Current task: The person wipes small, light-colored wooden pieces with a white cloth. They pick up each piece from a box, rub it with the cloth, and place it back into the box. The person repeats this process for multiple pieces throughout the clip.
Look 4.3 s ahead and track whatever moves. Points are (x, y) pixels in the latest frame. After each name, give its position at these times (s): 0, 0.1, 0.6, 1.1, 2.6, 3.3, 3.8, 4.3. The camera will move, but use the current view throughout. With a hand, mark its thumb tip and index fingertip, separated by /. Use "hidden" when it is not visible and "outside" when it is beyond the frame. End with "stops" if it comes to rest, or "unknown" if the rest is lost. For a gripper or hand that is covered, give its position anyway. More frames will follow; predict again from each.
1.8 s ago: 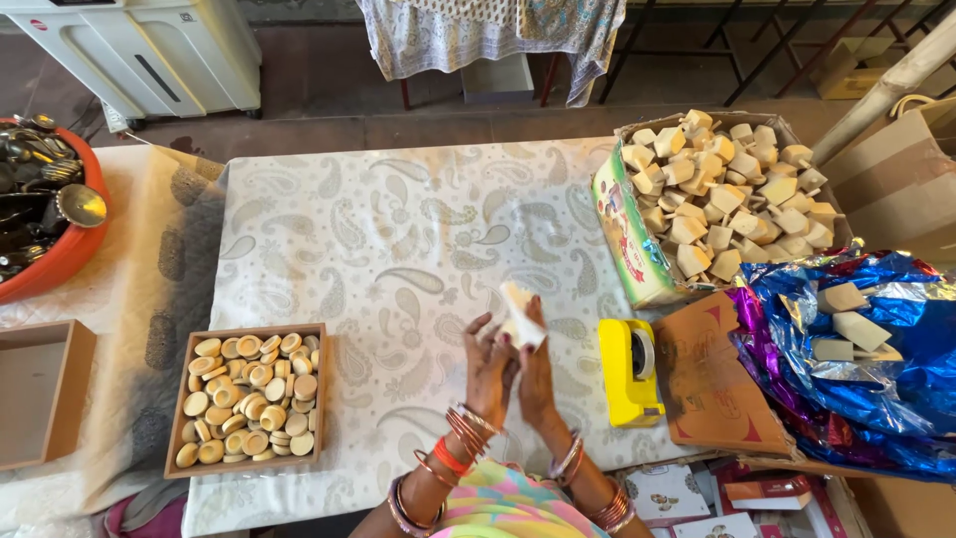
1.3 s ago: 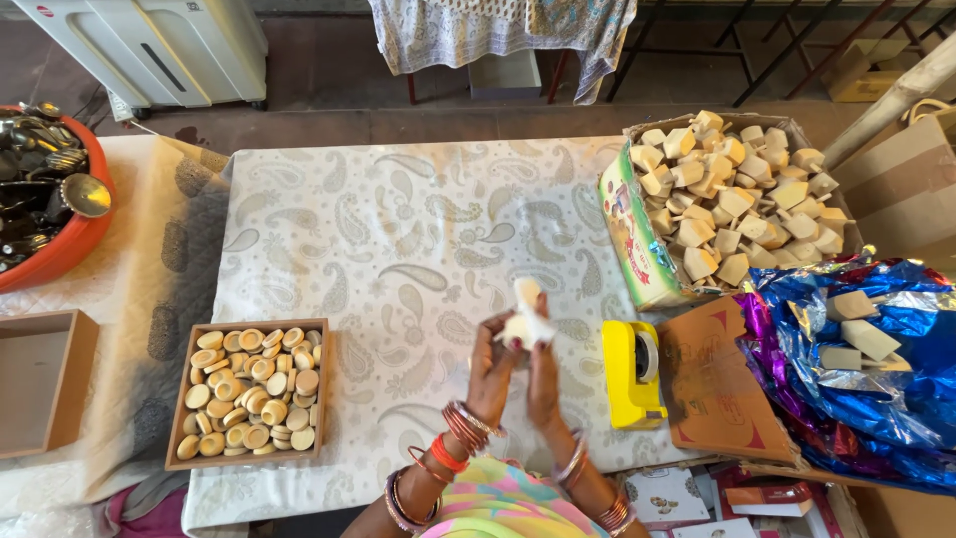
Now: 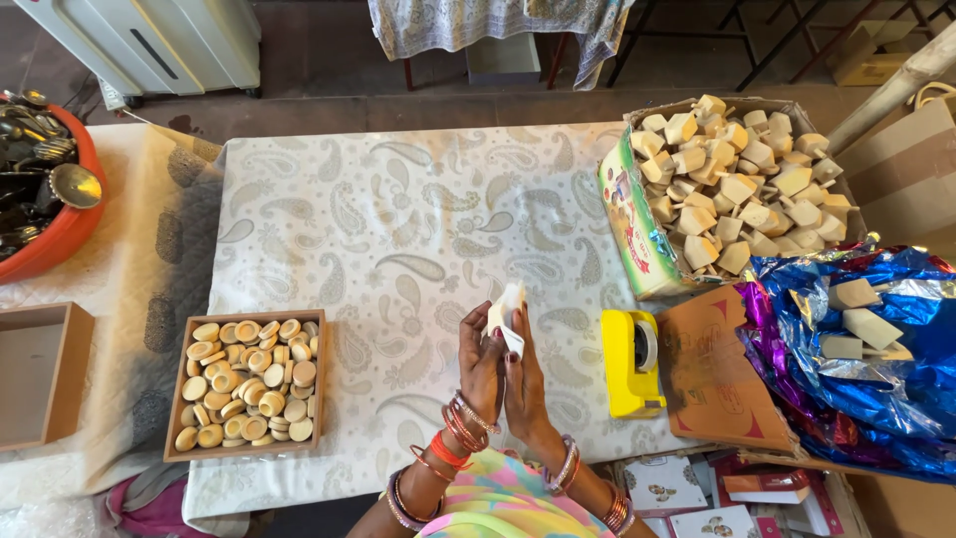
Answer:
white cloth: (511, 321) (515, 315) (531, 312) (538, 291) (533, 307) stops
pale wooden spinning top: (496, 317) (499, 319) (512, 322) (520, 325) (522, 325) (500, 305) (503, 315) (496, 320)
left hand: (497, 338)/(489, 307) (500, 334)/(490, 309) (511, 336)/(510, 306) (520, 342)/(511, 308) (521, 341)/(522, 310) (510, 319)/(494, 293) (517, 329)/(505, 299) (511, 334)/(501, 296)
right hand: (515, 349)/(522, 310) (520, 346)/(521, 308) (532, 347)/(536, 306) (547, 328)/(529, 307) (543, 317)/(523, 303) (525, 333)/(528, 298) (532, 330)/(536, 296) (519, 330)/(520, 300)

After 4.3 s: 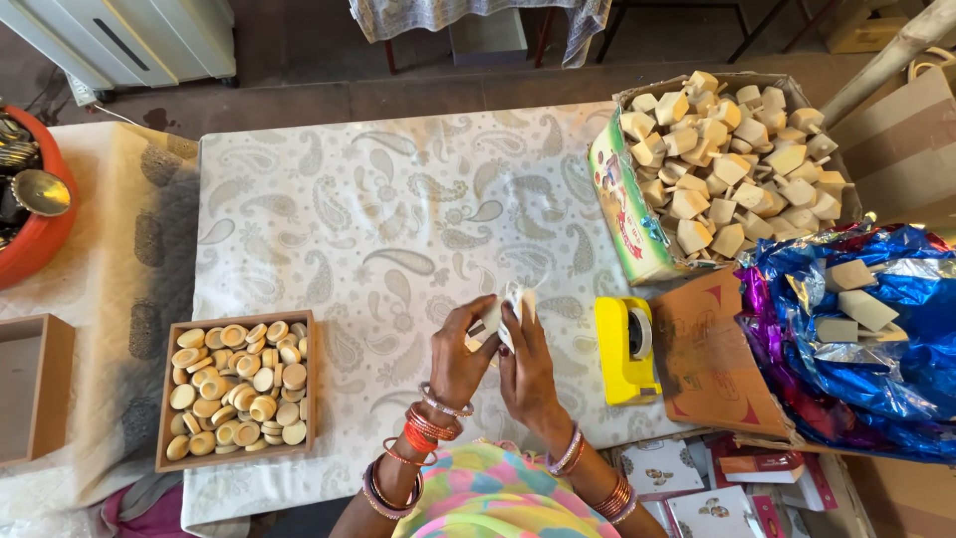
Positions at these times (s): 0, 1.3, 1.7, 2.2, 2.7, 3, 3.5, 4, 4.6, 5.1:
white cloth: (517, 309) (508, 315) (505, 307) (541, 296) (529, 313) (539, 295) (513, 301) (513, 310) (510, 317) (519, 316)
pale wooden spinning top: (485, 323) (494, 328) (492, 325) (519, 322) (511, 310) (520, 316) (500, 314) (494, 307) (490, 313) (502, 320)
left hand: (502, 336)/(490, 298) (497, 340)/(500, 310) (491, 326)/(494, 305) (503, 327)/(510, 316) (514, 328)/(509, 298) (523, 336)/(514, 305) (506, 333)/(498, 309) (498, 328)/(488, 305) (494, 329)/(485, 307) (501, 336)/(496, 304)
right hand: (507, 336)/(508, 306) (499, 354)/(492, 314) (503, 344)/(491, 310) (575, 296)/(549, 279) (524, 344)/(532, 305) (543, 313)/(535, 291) (512, 323)/(518, 287) (511, 340)/(515, 302) (507, 345)/(512, 307) (516, 340)/(521, 305)

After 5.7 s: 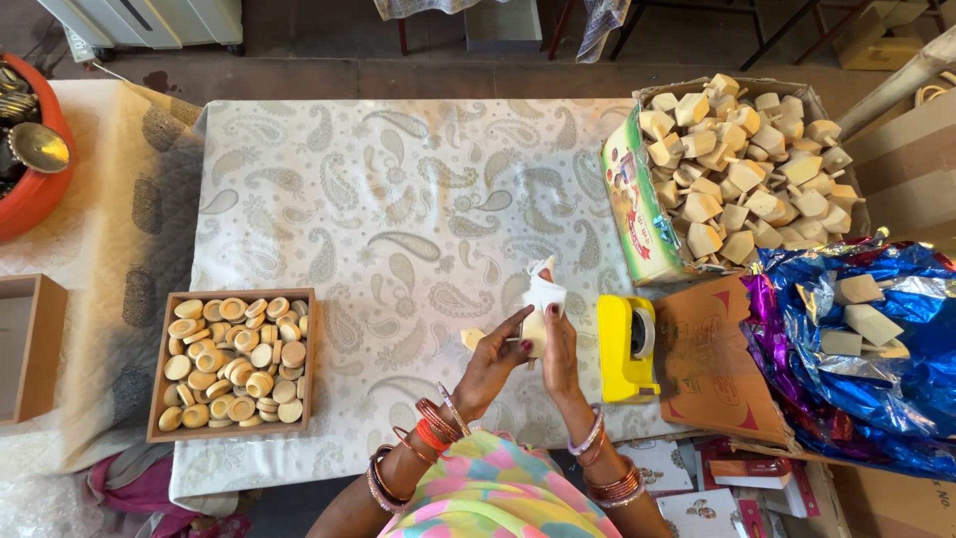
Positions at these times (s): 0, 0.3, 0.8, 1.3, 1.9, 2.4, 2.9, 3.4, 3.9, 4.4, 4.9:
white cloth: (544, 290) (523, 313) (524, 307) (530, 304) (547, 290) (546, 287) (546, 290) (551, 289) (540, 291) (551, 287) (547, 285)
pale wooden spinning top: (533, 329) (504, 295) (505, 301) (509, 314) (534, 335) (530, 336) (537, 335) (536, 330) (525, 325) (532, 316) (527, 307)
left hand: (530, 349)/(532, 310) (500, 316)/(496, 281) (503, 327)/(501, 289) (505, 332)/(505, 303) (524, 346)/(531, 317) (521, 339)/(527, 313) (528, 355)/(524, 315) (531, 349)/(532, 315) (520, 343)/(521, 314) (526, 342)/(527, 306) (521, 330)/(523, 299)
right hand: (557, 307)/(544, 279) (521, 341)/(523, 302) (518, 334)/(524, 297) (529, 330)/(526, 296) (557, 307)/(545, 280) (559, 306)/(542, 280) (563, 310)/(544, 282) (565, 313)/(542, 290) (546, 315)/(537, 285) (553, 311)/(548, 278) (546, 309)/(545, 275)

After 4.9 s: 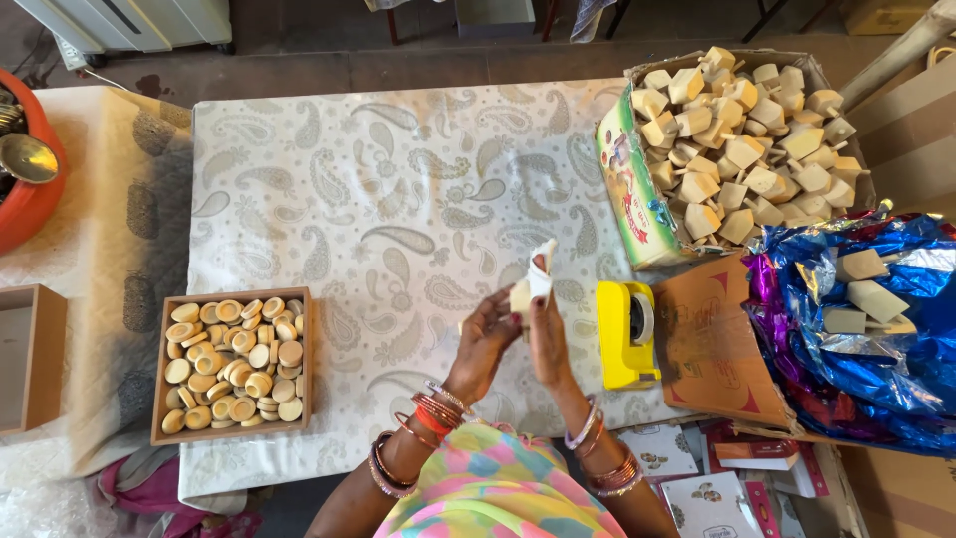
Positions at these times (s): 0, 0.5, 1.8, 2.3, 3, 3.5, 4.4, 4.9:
white cloth: (541, 275) (538, 281) (535, 285) (534, 279) (558, 283) (524, 289) (533, 320) (505, 319)
pale wooden spinning top: (521, 297) (517, 293) (525, 326) (516, 313) (497, 307) (517, 322) (515, 338) (489, 310)
left hand: (516, 321)/(517, 290) (512, 318)/(511, 286) (516, 338)/(522, 311) (506, 324)/(510, 299) (489, 316)/(491, 295) (522, 338)/(518, 308) (512, 357)/(513, 328) (491, 328)/(496, 308)
right hand: (539, 299)/(538, 265) (539, 306)/(537, 271) (542, 301)/(532, 271) (530, 305)/(534, 266) (569, 284)/(558, 262) (530, 305)/(523, 275) (531, 337)/(536, 314) (499, 344)/(513, 306)

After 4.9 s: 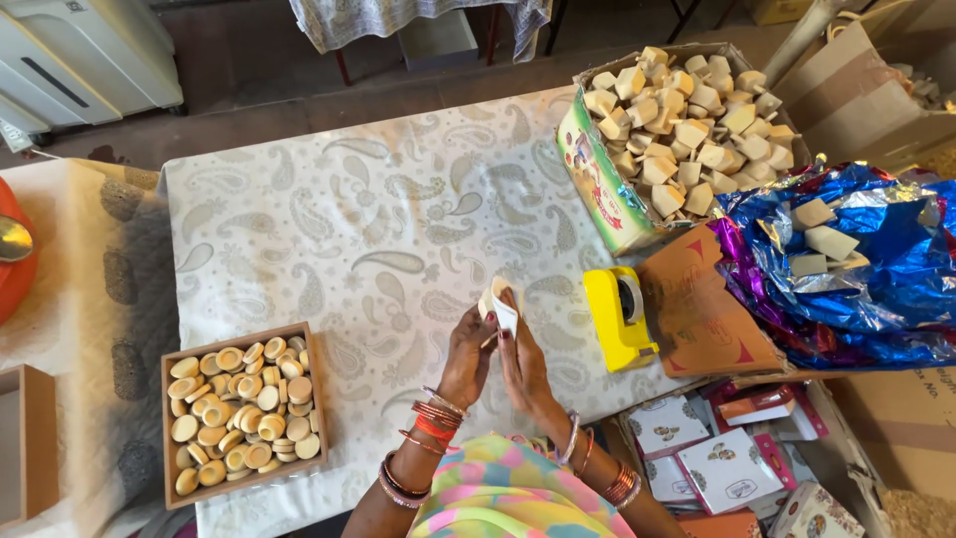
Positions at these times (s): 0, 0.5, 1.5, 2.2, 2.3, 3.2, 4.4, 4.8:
white cloth: (505, 308) (531, 305) (512, 294) (514, 276) (512, 289) (519, 282) (517, 276) (514, 290)
pale wooden spinning top: (487, 305) (506, 316) (493, 306) (502, 293) (492, 285) (494, 284) (516, 311) (504, 312)
left hand: (492, 321)/(493, 303) (496, 321)/(494, 302) (495, 325)/(486, 298) (502, 315)/(494, 291) (495, 305)/(485, 283) (492, 304)/(486, 280) (520, 326)/(516, 303) (511, 327)/(507, 308)
right hand: (504, 331)/(510, 295) (527, 333)/(531, 296) (517, 320)/(510, 288) (515, 300)/(511, 268) (511, 323)/(508, 285) (524, 306)/(517, 272) (535, 291)/(518, 272) (519, 315)/(517, 278)

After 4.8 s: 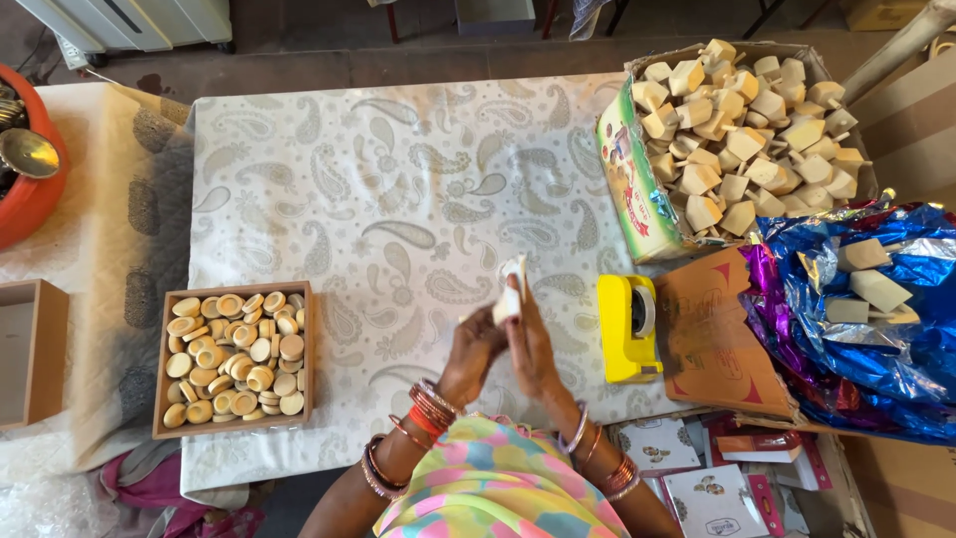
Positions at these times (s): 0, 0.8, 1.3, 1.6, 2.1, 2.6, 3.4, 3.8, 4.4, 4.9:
white cloth: (512, 290) (508, 294) (507, 296) (522, 275) (519, 277) (523, 279) (529, 278) (524, 290) (533, 275) (538, 274)
pale wooden spinning top: (502, 309) (487, 286) (489, 288) (506, 301) (506, 301) (510, 307) (521, 324) (509, 298) (525, 324) (525, 323)
left hand: (505, 326)/(506, 305) (488, 301)/(490, 284) (488, 305)/(488, 289) (508, 314)/(513, 298) (502, 312)/(506, 299) (507, 315)/(512, 303) (516, 331)/(525, 317) (502, 312)/(508, 300) (517, 327)/(526, 311) (516, 325)/(526, 310)
right hand: (513, 317)/(518, 277) (498, 335)/(506, 291) (501, 334)/(506, 293) (520, 299)/(524, 264) (523, 302)/(521, 268) (524, 305)/(525, 269) (533, 303)/(528, 275) (523, 317)/(525, 281) (540, 293)/(530, 267) (542, 297)/(537, 268)

